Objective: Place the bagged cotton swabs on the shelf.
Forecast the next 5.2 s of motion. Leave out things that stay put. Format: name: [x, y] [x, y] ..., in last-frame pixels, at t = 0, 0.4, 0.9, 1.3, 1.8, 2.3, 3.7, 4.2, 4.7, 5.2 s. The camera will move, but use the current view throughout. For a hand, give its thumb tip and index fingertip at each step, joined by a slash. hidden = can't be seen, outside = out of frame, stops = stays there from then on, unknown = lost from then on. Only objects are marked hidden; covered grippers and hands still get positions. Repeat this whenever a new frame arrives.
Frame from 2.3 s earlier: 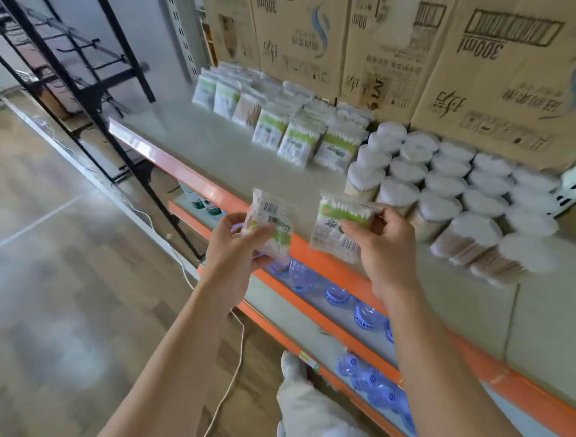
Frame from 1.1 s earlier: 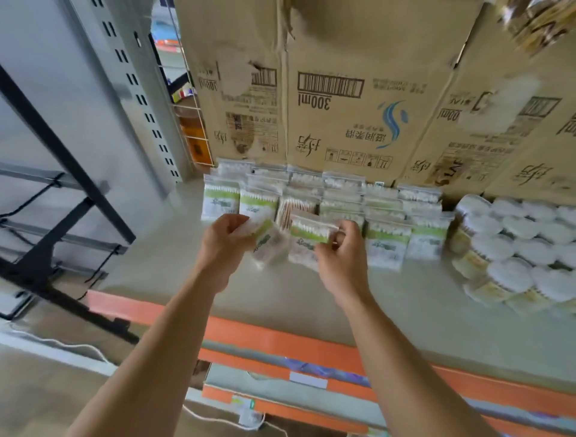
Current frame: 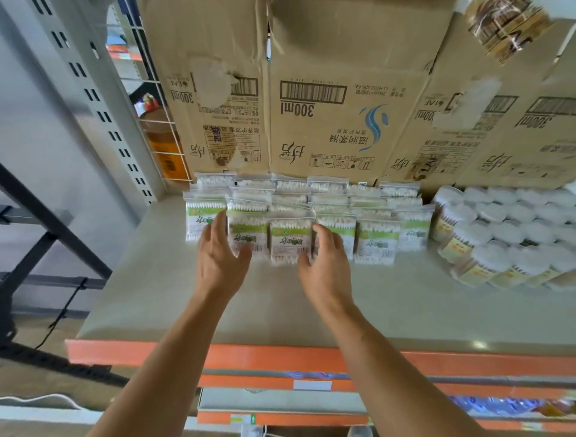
green-label cotton swab bag: hidden hidden outside outside outside outside outside outside outside [461, 399]
green-label cotton swab bag: hidden hidden outside outside outside outside outside outside outside [484, 310]
left hand: [247, 242]/[220, 209] [366, 253]/[357, 222] outside outside outside outside outside outside outside [462, 400]/[434, 385]
right hand: [303, 250]/[315, 220] [421, 271]/[442, 242] outside outside outside outside outside outside outside [491, 306]/[477, 282]

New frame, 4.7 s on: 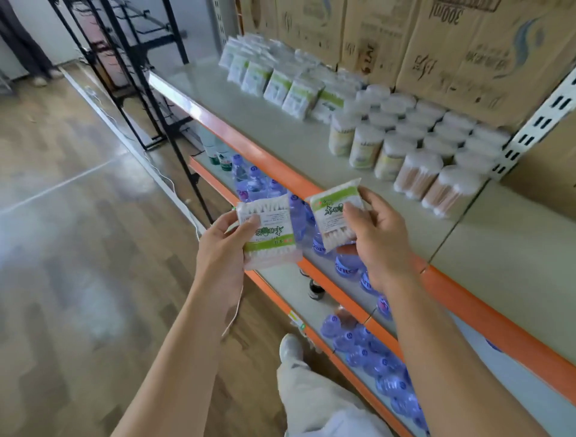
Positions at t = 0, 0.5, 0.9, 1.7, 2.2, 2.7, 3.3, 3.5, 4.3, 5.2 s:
green-label cotton swab bag: [267, 231] [228, 133] [244, 105] [213, 66] [221, 62] stops
green-label cotton swab bag: [337, 214] [284, 119] [283, 109] [234, 86] [233, 82] [238, 79] [298, 106] [309, 113] [316, 119] [307, 100]
left hand: [258, 220]/[259, 213] [220, 120]/[222, 121] [237, 95]/[239, 94] [209, 57]/[212, 56] [216, 54]/[218, 49] [224, 56]/[227, 57] [284, 92]/[293, 90] [294, 99]/[303, 97] [299, 122]/[308, 107] [299, 79]/[306, 72]
right hand: [346, 204]/[345, 191] [285, 112]/[294, 103] [282, 104]/[296, 96] [231, 75]/[238, 74] [231, 80]/[235, 68] [235, 73]/[244, 66] [297, 96]/[310, 98] [309, 104]/[330, 98] [315, 119]/[337, 103] [304, 103]/[329, 93]

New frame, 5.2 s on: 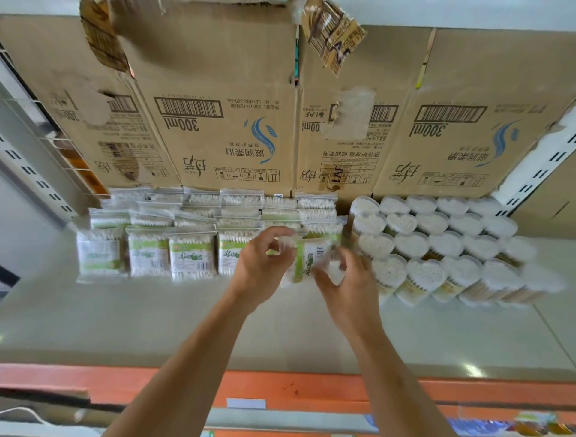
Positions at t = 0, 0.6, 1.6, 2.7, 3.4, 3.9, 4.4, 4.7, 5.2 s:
green-label cotton swab bag: [306, 258] [318, 266] [325, 259] stops
green-label cotton swab bag: [318, 216] [318, 216] [318, 216] [321, 201] [312, 216] [315, 213] [325, 191] [322, 184] [310, 204]
left hand: [294, 246]/[297, 232] [305, 257]/[299, 242] [289, 228]/[291, 216] [312, 263]/[317, 227] [314, 260]/[317, 228] [312, 262]/[321, 228] [306, 264]/[310, 239] stops
right hand: [315, 268]/[335, 241] [316, 269]/[329, 256] [334, 219]/[328, 212] [347, 191]/[336, 193] [321, 225]/[316, 213] [313, 201]/[309, 187] [335, 196]/[333, 196] [337, 195]/[323, 179] [325, 212]/[309, 179]

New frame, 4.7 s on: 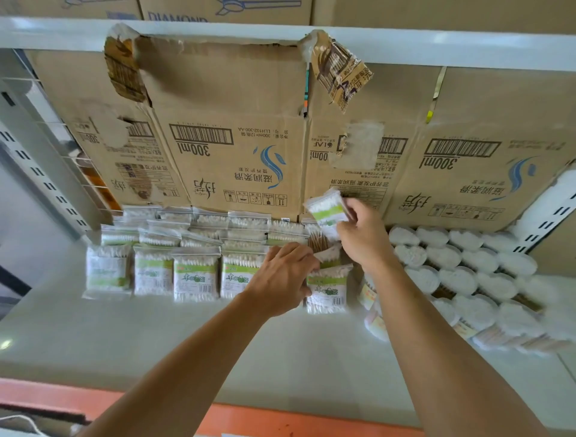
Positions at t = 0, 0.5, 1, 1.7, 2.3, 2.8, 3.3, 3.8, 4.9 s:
green-label cotton swab bag: [328, 213] [315, 230] [317, 230] [320, 249] [328, 241] [338, 242] stops
green-label cotton swab bag: [316, 236] [316, 236] [316, 236] [316, 236] [316, 236] [325, 229] [317, 233] [338, 222] [339, 227]
left hand: [309, 293]/[314, 269] [309, 293]/[316, 268] [319, 305]/[315, 273] [318, 305]/[313, 274] [316, 298]/[311, 272] stops
right hand: [343, 224]/[330, 207] [331, 240]/[316, 205] [331, 225]/[327, 219] [346, 256]/[323, 241] [346, 246]/[329, 235] [341, 225]/[330, 212] [332, 232]/[331, 237] [356, 208]/[347, 197] [347, 213]/[344, 207]

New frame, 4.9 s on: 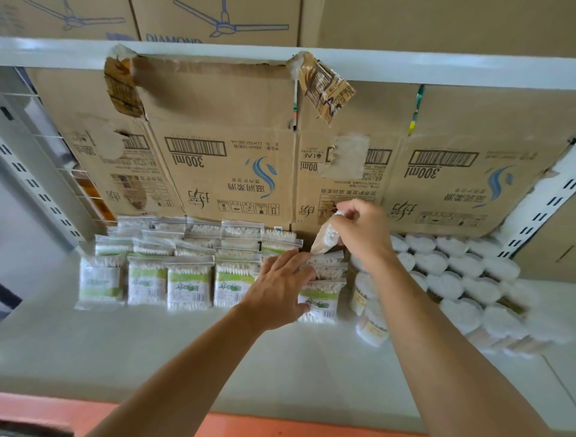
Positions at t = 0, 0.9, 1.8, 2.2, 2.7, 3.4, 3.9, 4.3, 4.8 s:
green-label cotton swab bag: [328, 234] [312, 236] [316, 235] [319, 230] stops
left hand: [312, 304]/[313, 271] [310, 305]/[310, 271] [313, 299]/[312, 268] [313, 282]/[316, 255] [302, 296]/[291, 255] [276, 324]/[272, 281] [271, 328]/[272, 278] [278, 293]/[280, 254] [279, 294]/[280, 237]
right hand: [337, 221]/[334, 215] [336, 228]/[329, 228] [331, 232]/[316, 226] [337, 239]/[325, 228] [327, 267]/[329, 235] [293, 248]/[288, 237] [297, 255]/[279, 252] [287, 231]/[279, 235] [292, 237]/[285, 237]

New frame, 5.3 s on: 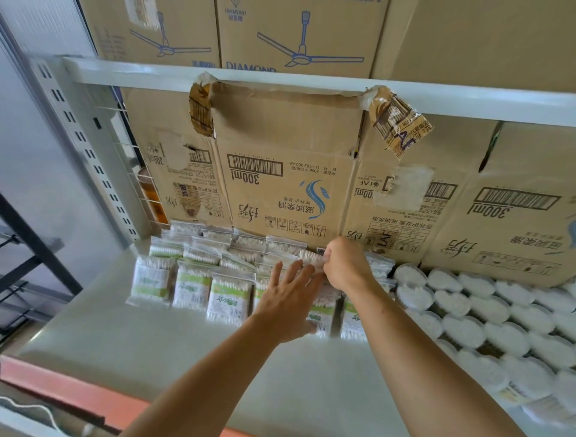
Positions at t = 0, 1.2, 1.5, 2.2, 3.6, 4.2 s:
green-label cotton swab bag: [312, 259] [325, 275] [338, 240] [320, 257] stops
left hand: [320, 319]/[324, 265] [322, 324]/[318, 265] [321, 322]/[322, 270] [320, 320]/[323, 268] [306, 305]/[287, 251] [234, 312]/[230, 259]
right hand: [335, 261]/[329, 262] [328, 276]/[336, 246] [346, 241]/[355, 230] [333, 252]/[337, 259] [336, 321]/[332, 305] [280, 298]/[280, 279]

